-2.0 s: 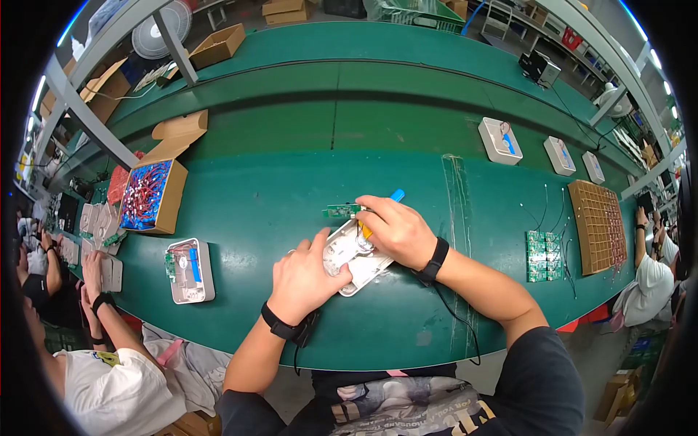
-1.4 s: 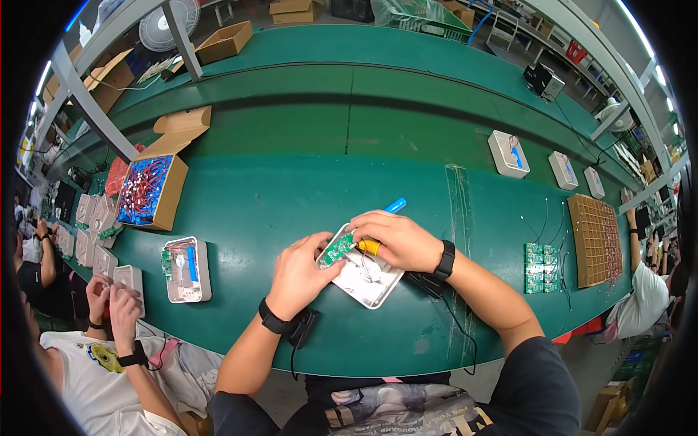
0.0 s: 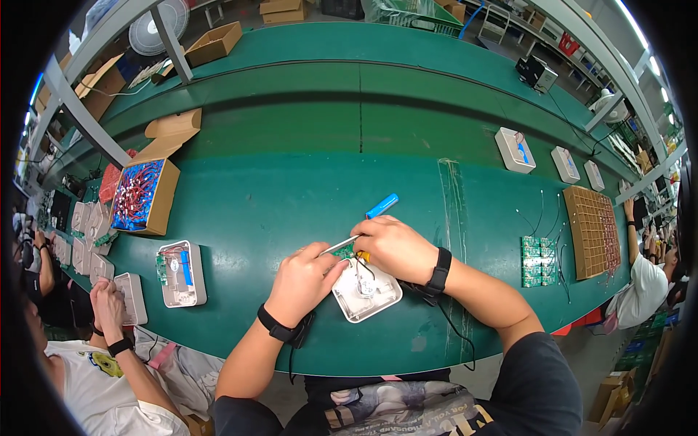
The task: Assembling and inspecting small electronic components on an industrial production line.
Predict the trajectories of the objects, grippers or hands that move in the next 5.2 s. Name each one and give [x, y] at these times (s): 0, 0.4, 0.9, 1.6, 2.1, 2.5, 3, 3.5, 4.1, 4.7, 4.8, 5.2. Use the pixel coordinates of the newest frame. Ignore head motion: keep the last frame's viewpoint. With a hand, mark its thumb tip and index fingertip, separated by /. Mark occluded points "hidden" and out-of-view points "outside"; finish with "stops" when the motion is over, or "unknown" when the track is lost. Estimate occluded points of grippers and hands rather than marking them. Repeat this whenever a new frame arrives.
white plastic housing: [363, 283] [364, 283] [344, 255] [354, 265] [360, 268] [354, 268] [354, 269] [344, 257] [341, 255] [341, 259] stops
green circuit board: [344, 253] [344, 253] [322, 236] [330, 245] [336, 247] [333, 247] [334, 246] [320, 227] [316, 229] [320, 232] [322, 231] [327, 231]
blue cylindrical battery: [382, 206] [382, 206] [382, 206] [361, 207] [384, 225] [371, 256] [364, 258] [358, 242] [354, 242] [356, 247] stops
left hand: [342, 265]/[336, 261] [343, 265]/[335, 261] [322, 249]/[314, 254] [328, 257]/[320, 259] [334, 260]/[324, 262] [332, 260]/[323, 261] [334, 257]/[325, 258] [317, 245]/[310, 245] [313, 245]/[308, 245] [313, 247]/[309, 247] [314, 246]/[311, 244] [317, 249]/[318, 237]
right hand: [366, 254]/[359, 250] [367, 256]/[358, 250] [362, 257]/[359, 243] [374, 228]/[360, 207] [380, 229]/[372, 209] [371, 251]/[360, 235] [372, 247]/[353, 229] [373, 262]/[353, 257] [375, 266]/[361, 263] [378, 270]/[360, 269] [379, 270]/[360, 270] [372, 267]/[357, 263]

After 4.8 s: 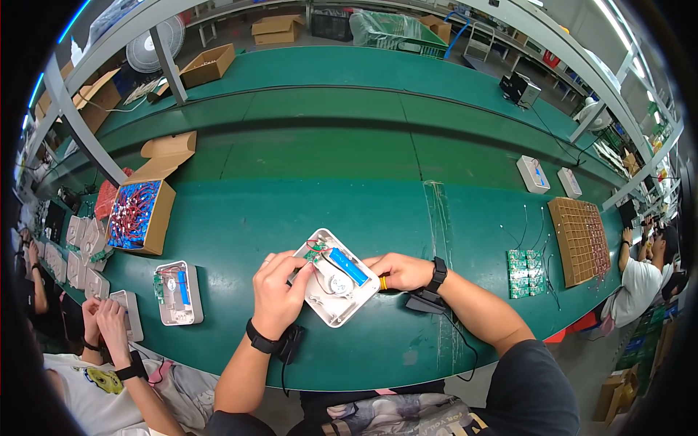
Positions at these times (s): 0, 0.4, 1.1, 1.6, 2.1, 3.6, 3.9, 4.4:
white plastic housing: [334, 278] [331, 278] [327, 270] [378, 269] [399, 149] [430, 161] stops
white plastic housing: [179, 293] [179, 293] [179, 293] [179, 293] [179, 293] [329, 262] [325, 267] [325, 269]
blue cylindrical battery: [348, 266] [350, 268] [342, 260] [365, 252] [410, 144] [441, 162] stops
green circuit board: [158, 288] [158, 288] [158, 288] [158, 288] hidden [329, 241] [321, 246] [324, 247]
blue cylindrical battery: [183, 288] [183, 288] [183, 288] [183, 288] [183, 288] [335, 274] [334, 273] [341, 276]
left hand: [308, 268]/[304, 266] [310, 270]/[311, 259] [305, 264]/[307, 254] [298, 260]/[299, 243] [299, 260]/[288, 241] [331, 286]/[315, 240] [319, 261]/[312, 248] [317, 262]/[311, 256]
right hand: [370, 289]/[352, 289] [363, 286]/[349, 283] [368, 285]/[347, 276] [358, 260]/[338, 248] [431, 149]/[422, 147] [361, 275]/[347, 260] [364, 280]/[352, 266] [347, 292]/[335, 276]

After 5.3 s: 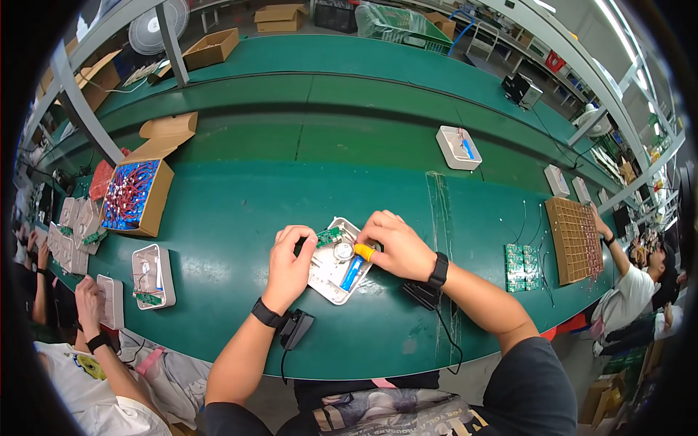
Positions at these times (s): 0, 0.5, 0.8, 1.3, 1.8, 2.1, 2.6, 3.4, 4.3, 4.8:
green circuit board: [328, 235] [326, 234] [318, 235] [316, 235] [317, 237] [322, 233] [314, 230] [313, 230] [303, 237] [307, 238]
blue cylindrical battery: [352, 272] [355, 261] [354, 266] [351, 265] [361, 249] [361, 221] [349, 247] [332, 250] [308, 276] [337, 242]
left hand: [313, 240]/[312, 238] [311, 239]/[310, 238] [304, 232]/[307, 234] [302, 227]/[307, 230] [302, 229]/[309, 231] [306, 233]/[310, 227] [300, 231]/[300, 227] [319, 258]/[315, 248] [288, 232]/[287, 232] [300, 239]/[299, 241]
right hand: [362, 249]/[364, 239] [364, 238]/[360, 228] [355, 254]/[343, 238] [357, 276]/[345, 257] [376, 254]/[356, 243] [374, 226]/[360, 215] [358, 250]/[344, 237] [347, 254]/[326, 239] [330, 273]/[322, 248] [330, 239]/[322, 226]

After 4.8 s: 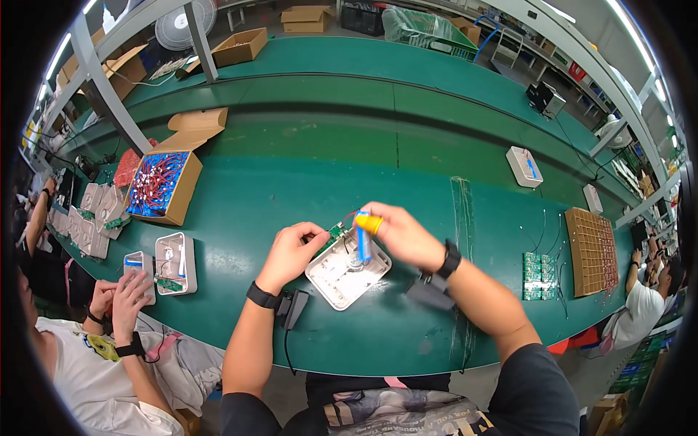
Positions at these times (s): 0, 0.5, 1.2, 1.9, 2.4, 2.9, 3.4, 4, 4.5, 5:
white plastic housing: [347, 269] [347, 269] [362, 257] [375, 270] [379, 272] [379, 273] [372, 266] [362, 258] stops
green circuit board: [333, 235] [334, 240] [361, 215] [348, 252] [358, 253] [357, 253] [352, 249] [346, 243] [350, 243] [356, 236]
blue cylindrical battery: [363, 240] [363, 219] [392, 207] [392, 207] [392, 207] [392, 207] [392, 229] [376, 257] stops
left hand: [325, 236]/[324, 238] [328, 233]/[328, 239] [344, 270]/[314, 255] [348, 265]/[345, 234] [350, 265]/[349, 260] [348, 263]/[346, 259] unknown
right hand: [356, 237]/[348, 224] [364, 240]/[349, 228] [387, 234]/[381, 223] [376, 251]/[367, 243] [377, 254]/[372, 251] [384, 249]/[371, 243] [395, 239]/[383, 224] [377, 254]/[370, 240] [391, 264]/[379, 253] [390, 291]/[391, 286]

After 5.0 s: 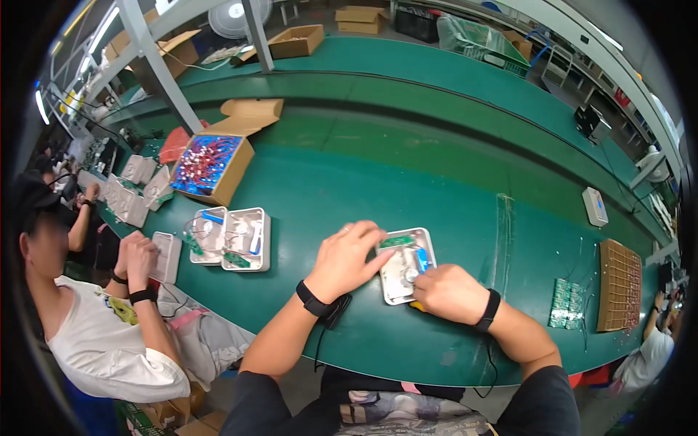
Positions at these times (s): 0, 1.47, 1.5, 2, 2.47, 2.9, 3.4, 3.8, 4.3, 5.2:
white plastic housing: [407, 266] [540, 178] stops
white plastic housing: [246, 240] [365, 237] [365, 238] [385, 245] [399, 260] [399, 260] [405, 268] [407, 269] [409, 278] [410, 286]
blue cylindrical battery: [422, 261] [548, 182] stops
green circuit board: [237, 259] [353, 232] [352, 232] [371, 236] [383, 232] [390, 240] [402, 218] [393, 236] [390, 252] [398, 259]
blue cylindrical battery: [255, 241] hidden hidden [395, 256] [438, 221] [417, 227] [427, 227] [433, 226] [440, 226] [440, 226]
left hand: [375, 247]/[370, 236] [348, 236]/[339, 235] [350, 237]/[342, 234] [370, 241]/[365, 235] [375, 240]/[370, 236] [375, 240]/[376, 241] [384, 284]/[361, 247] [383, 260]/[372, 219] [389, 264]/[385, 245] [390, 272]/[388, 265]
right hand: [422, 299]/[423, 294] [375, 268]/[367, 249] [374, 269]/[367, 250] [394, 270]/[389, 255] [421, 229]/[414, 220] [410, 242]/[401, 235] [411, 238]/[410, 228] [414, 242]/[406, 234] [415, 253]/[404, 248] [413, 262]/[407, 257]

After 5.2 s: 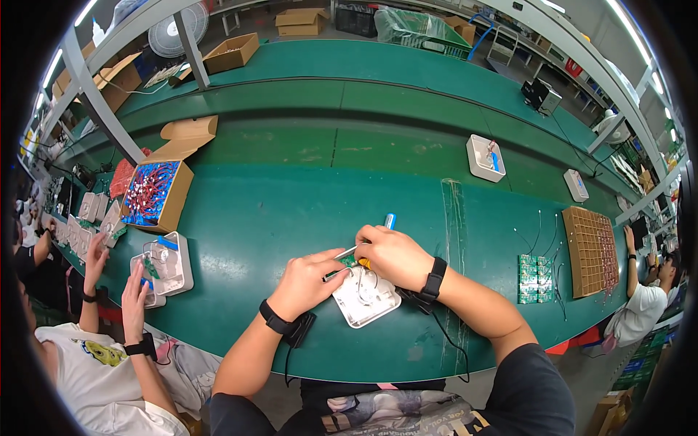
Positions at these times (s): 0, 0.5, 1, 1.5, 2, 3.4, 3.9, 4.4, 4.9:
white plastic housing: [363, 289] [363, 289] [346, 271] [334, 263] hidden [327, 266] [325, 266] [330, 263] [394, 161]
white plastic housing: [170, 264] [170, 264] [170, 264] [170, 264] [170, 264] [170, 264] [170, 264] [170, 264] [214, 247]
green circuit board: [347, 263] [347, 262] [331, 250] [322, 243] hidden [320, 244] [320, 245] [325, 242] hidden
blue cylindrical battery: [389, 222] [389, 222] [374, 238] [379, 221] [366, 235] [347, 259] [347, 262] [351, 257] [412, 165]
left hand: [345, 274]/[342, 268] [345, 273]/[339, 267] [330, 259]/[325, 257] [319, 253]/[314, 253] unknown
right hand: [368, 261]/[361, 257] [368, 262]/[363, 258] [376, 248]/[360, 238] [348, 275]/[341, 260] [378, 240]/[361, 227] [347, 253]/[347, 240] [353, 252]/[342, 239] [367, 296]/[369, 288] [406, 201]/[408, 192]

